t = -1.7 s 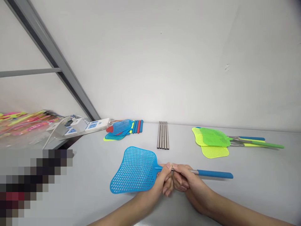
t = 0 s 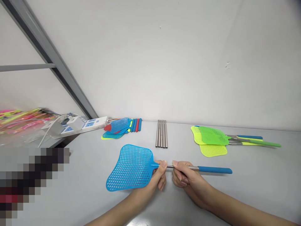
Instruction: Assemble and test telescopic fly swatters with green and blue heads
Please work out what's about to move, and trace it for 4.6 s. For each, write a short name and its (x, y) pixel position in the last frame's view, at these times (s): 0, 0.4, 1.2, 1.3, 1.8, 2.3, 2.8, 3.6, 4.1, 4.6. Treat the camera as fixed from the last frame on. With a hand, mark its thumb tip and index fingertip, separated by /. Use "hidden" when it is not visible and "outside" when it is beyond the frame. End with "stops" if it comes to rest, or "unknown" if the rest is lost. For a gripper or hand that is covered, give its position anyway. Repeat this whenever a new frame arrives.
blue telescopic fly swatter: (169, 166) (172, 161) (174, 163) (174, 162) (171, 173) (169, 175) (167, 174) (165, 169) (166, 168) (168, 171)
left hand: (167, 162)/(162, 186) (151, 151)/(158, 161) (158, 157)/(163, 155) (158, 158)/(166, 158) (168, 164)/(167, 186) (165, 168)/(166, 193) (162, 168)/(161, 186) (159, 163)/(155, 177) (164, 161)/(162, 181) (168, 164)/(169, 189)
right hand: (174, 161)/(185, 181) (176, 157)/(182, 175) (180, 157)/(188, 178) (178, 158)/(187, 179) (170, 168)/(176, 191) (168, 171)/(175, 196) (170, 169)/(180, 188) (172, 163)/(185, 181) (173, 162)/(183, 183) (170, 166)/(179, 187)

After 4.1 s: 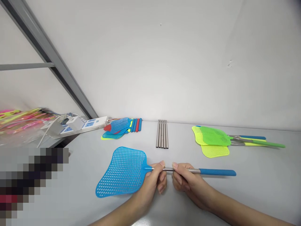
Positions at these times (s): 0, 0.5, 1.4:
left hand: (165, 162)/(163, 183) (169, 165)/(171, 191) (166, 163)/(165, 186)

